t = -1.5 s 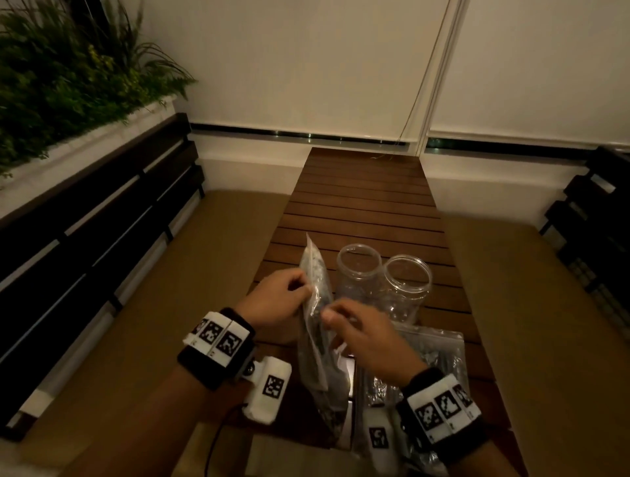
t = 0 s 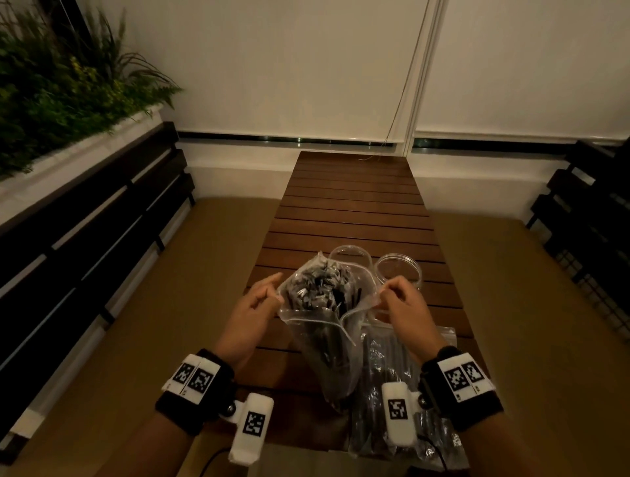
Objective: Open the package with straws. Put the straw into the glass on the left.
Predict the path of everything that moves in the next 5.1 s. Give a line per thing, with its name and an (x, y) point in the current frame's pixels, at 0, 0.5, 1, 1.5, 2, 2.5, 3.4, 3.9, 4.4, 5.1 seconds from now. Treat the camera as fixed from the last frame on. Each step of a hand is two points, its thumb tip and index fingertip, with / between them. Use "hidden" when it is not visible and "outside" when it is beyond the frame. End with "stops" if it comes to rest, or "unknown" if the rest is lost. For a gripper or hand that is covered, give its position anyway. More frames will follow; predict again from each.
clear plastic zip bag: (329, 329) (328, 333) (324, 331) (322, 368) (320, 377) (316, 396) (317, 400) (319, 405) (322, 405) (320, 398)
large bundle of wrapped black straws: (325, 315) (321, 314) (322, 315) (322, 344) (317, 336) (317, 344) (311, 338) (327, 347) stops
left hand: (278, 295)/(281, 307) (330, 347)/(322, 292) (322, 335)/(317, 295) (333, 380)/(321, 349) (324, 380)/(317, 343) (315, 396)/(312, 367) (311, 377)/(303, 314) (339, 386)/(340, 354) (327, 402)/(330, 364) (332, 372)/(329, 334)
right hand: (382, 289)/(377, 296) (338, 325)/(335, 300) (311, 348)/(334, 295) (317, 361)/(322, 343) (322, 363)/(324, 356) (313, 387)/(319, 391) (309, 371)/(316, 326) (327, 388)/(325, 370) (319, 372)/(323, 331) (326, 368)/(332, 317)

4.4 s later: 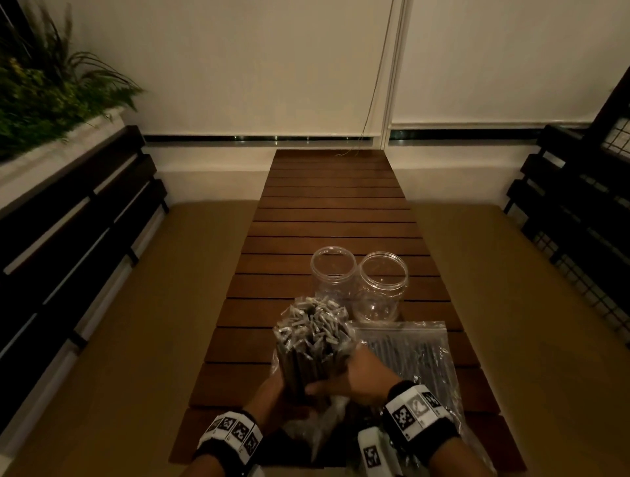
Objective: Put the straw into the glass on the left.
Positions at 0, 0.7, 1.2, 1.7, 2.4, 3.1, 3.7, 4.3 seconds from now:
large bundle of wrapped black straws: (314, 354) (311, 359) (307, 353) (296, 351) (293, 353) (291, 353) (289, 354) (286, 355)
handful of wrapped black straws: hidden hidden hidden (340, 354) (346, 351) (344, 346) (343, 346) (347, 335)
left hand: (318, 418)/(319, 377) (321, 391)/(316, 346) (318, 372)/(299, 336) (315, 374)/(301, 339) (311, 373)/(302, 346) stops
right hand: (307, 390)/(309, 343) (314, 385)/(317, 327) (309, 367)/(316, 328) (327, 354)/(324, 344) (326, 348)/(326, 333) (326, 341)/(323, 330) (324, 340)/(322, 333) (332, 324)/(329, 310)

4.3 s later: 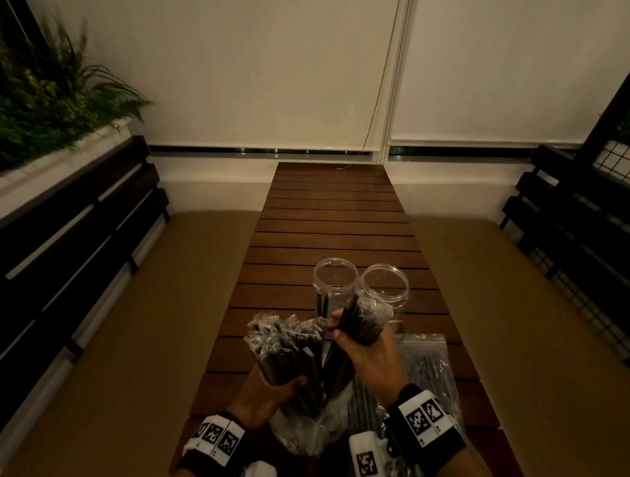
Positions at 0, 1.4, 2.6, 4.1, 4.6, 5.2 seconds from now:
large bundle of wrapped black straws: (290, 364) (294, 359) (294, 337) stops
handful of wrapped black straws: (351, 344) (346, 337) (367, 283) (377, 223) (373, 221) (334, 268)
left hand: (311, 379)/(304, 353) (310, 376)/(300, 343) (309, 351)/(302, 334) (305, 348)/(303, 332) stops
right hand: (336, 334)/(333, 320) (327, 332)/(330, 322) (353, 258)/(354, 250) (368, 201)/(374, 198) (368, 199)/(373, 198) (325, 254)/(345, 229)

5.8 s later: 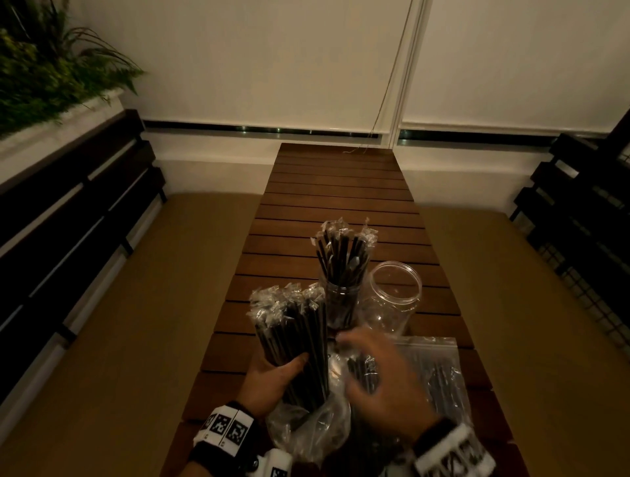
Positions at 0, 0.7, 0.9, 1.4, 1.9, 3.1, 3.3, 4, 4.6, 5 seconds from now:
large bundle of wrapped black straws: (294, 342) (293, 341) (293, 341) (292, 338) (283, 336) (290, 351) (291, 356) (288, 365) (289, 370) (294, 372)
handful of wrapped black straws: hidden hidden hidden hidden (341, 345) (337, 352) (333, 359) (336, 374) stops
left hand: (306, 355)/(304, 338) (309, 354)/(306, 337) (311, 353)/(314, 337) (305, 353)/(303, 336) (306, 358)/(303, 339) (313, 373)/(308, 343) (313, 383)/(308, 348) (312, 389)/(317, 340) (310, 408)/(323, 362) (309, 386)/(319, 351)
right hand: (340, 375)/(334, 337) (303, 387)/(327, 315) (300, 387)/(305, 327) (307, 368)/(302, 344) (325, 364)/(324, 337) (319, 360)/(316, 338) (312, 367)/(316, 330) (316, 385)/(322, 338) (309, 382)/(313, 340) (315, 393)/(310, 347)

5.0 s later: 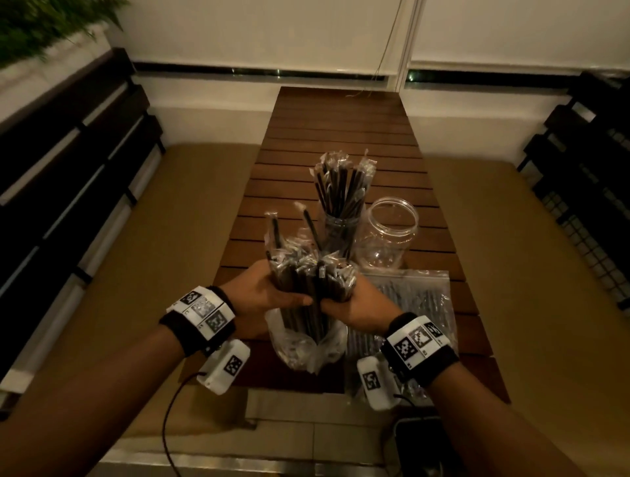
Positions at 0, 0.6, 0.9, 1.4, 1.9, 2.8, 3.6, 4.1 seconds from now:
handful of wrapped black straws: (332, 293) (338, 290) (344, 281) (358, 257) (376, 212) (368, 163) (340, 198) (341, 200)
left hand: (307, 298)/(316, 269) (309, 295)/(314, 270) (311, 293)/(318, 270) (312, 291)/(318, 267) (306, 294)/(311, 276) (310, 287)/(311, 279) stops
right hand: (312, 304)/(308, 268) (322, 288)/(318, 271) (325, 279)/(318, 273) (333, 250)/(328, 249) (356, 191)/(356, 184) (355, 132)/(358, 127) (322, 150)/(354, 127) (345, 153)/(346, 157)

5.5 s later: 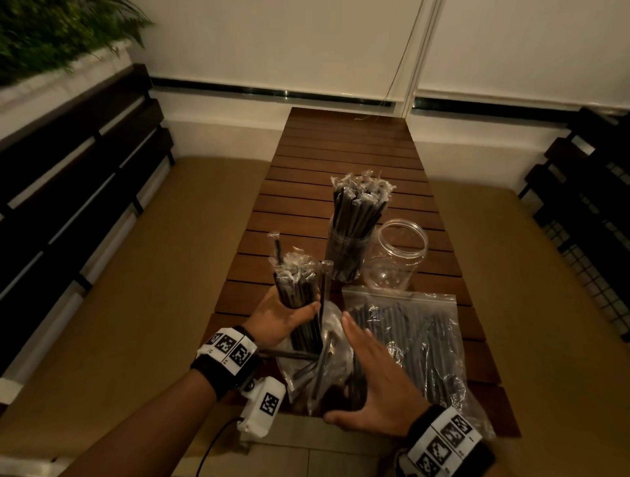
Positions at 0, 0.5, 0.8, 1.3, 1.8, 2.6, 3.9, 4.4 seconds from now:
handful of wrapped black straws: hidden hidden hidden (332, 316) (343, 297) (441, 163) (400, 144) (376, 172)
left hand: (319, 303)/(321, 298) (319, 302)/(325, 286) (327, 298)/(333, 282) (322, 304)/(334, 288) (321, 301)/(327, 292) (317, 299)/(318, 296) (312, 297)/(315, 295) (311, 297)/(313, 296)
right hand: (321, 419)/(344, 314) (293, 346)/(331, 267) (301, 338)/(325, 269) (312, 322)/(316, 291) (324, 303)/(326, 283) (414, 146)/(421, 132) (378, 129)/(381, 132) (351, 166)/(354, 173)

